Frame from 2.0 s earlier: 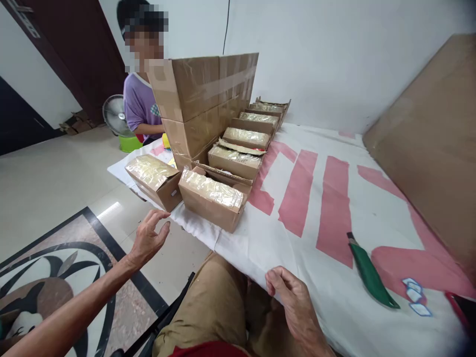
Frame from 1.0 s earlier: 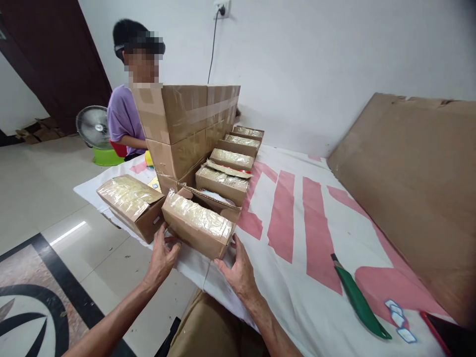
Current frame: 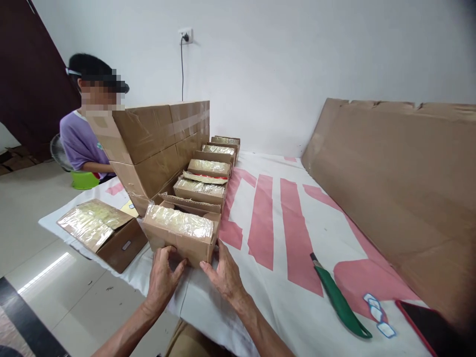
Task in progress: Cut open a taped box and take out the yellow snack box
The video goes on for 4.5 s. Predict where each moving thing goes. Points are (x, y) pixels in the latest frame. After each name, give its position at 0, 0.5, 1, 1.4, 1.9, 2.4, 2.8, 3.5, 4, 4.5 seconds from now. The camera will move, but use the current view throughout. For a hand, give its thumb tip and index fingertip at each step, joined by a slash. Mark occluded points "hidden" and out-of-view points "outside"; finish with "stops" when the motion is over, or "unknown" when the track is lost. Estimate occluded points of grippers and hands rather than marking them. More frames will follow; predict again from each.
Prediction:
opened cardboard box with taped flap: (181, 232) (187, 224) (190, 210) (187, 213) stops
taped cardboard box: (103, 233) (103, 233) (103, 233) (103, 233) (106, 240) (227, 295) (276, 298) (283, 302) (284, 305) (276, 302)
green utility knife: (338, 297) (338, 297) (338, 297) (338, 297) (338, 297) (338, 297) (338, 297) (320, 270) (352, 285) (288, 284)
left hand: (183, 257)/(176, 253) (186, 250)/(182, 247) (186, 240)/(188, 232) (74, 244)/(62, 233) (63, 228)/(65, 224) (180, 315)/(172, 274) (230, 311)/(224, 274) (237, 280)/(238, 260) (234, 278)/(236, 252) (230, 281)/(236, 254)

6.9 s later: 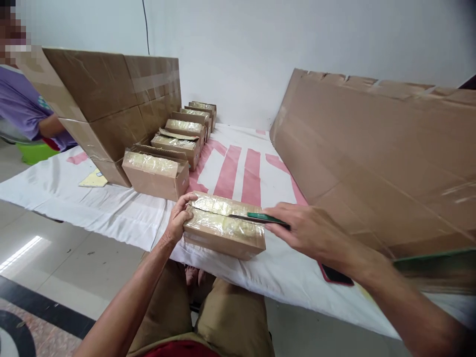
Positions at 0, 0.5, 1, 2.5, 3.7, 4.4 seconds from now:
green utility knife: (262, 218) (262, 220) (287, 244) hidden (283, 262) (283, 262)
left hand: (190, 216)/(195, 199) (190, 216)/(195, 200) (191, 211)/(190, 197) (189, 232)/(191, 227) (198, 230)/(178, 206) (198, 232)/(180, 208)
right hand: (267, 218)/(261, 216) (274, 224)/(274, 229) (287, 248)/(283, 242) (239, 231)/(236, 213) (277, 238)/(269, 240) unknown

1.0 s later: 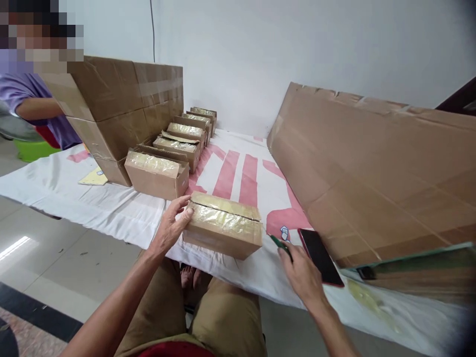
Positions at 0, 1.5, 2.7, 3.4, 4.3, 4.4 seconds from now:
taped cardboard box: (222, 226) (222, 233) (221, 229) (223, 232) (233, 215) (233, 215)
green utility knife: (281, 245) hidden (278, 262) stops
yellow snack box: hidden (220, 221) (220, 221) hidden (207, 231) (201, 229)
left hand: (191, 210)/(190, 197) (189, 230)/(191, 226) (197, 229)/(178, 206) (197, 231)/(180, 208) (166, 240)/(170, 207) (164, 235)/(168, 207)
right hand: (281, 248)/(278, 243) (236, 230)/(234, 213) (271, 238)/(264, 241) unknown

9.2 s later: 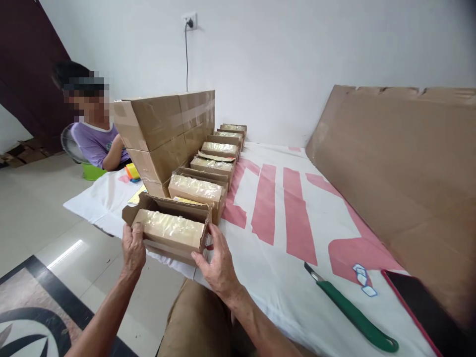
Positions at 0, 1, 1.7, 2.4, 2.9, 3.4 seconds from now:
taped cardboard box: (170, 228) (172, 228) (174, 229) (177, 223) stops
left hand: (137, 221)/(141, 222) (178, 253)/(156, 237) (183, 254)/(160, 239) (194, 247)/(176, 233) (193, 246)/(177, 232) (188, 250)/(172, 234)
right hand: (197, 252)/(208, 222) (208, 268)/(210, 240) (213, 263)/(209, 242) (212, 264)/(213, 236) (214, 264)/(211, 238) (214, 263)/(209, 241)

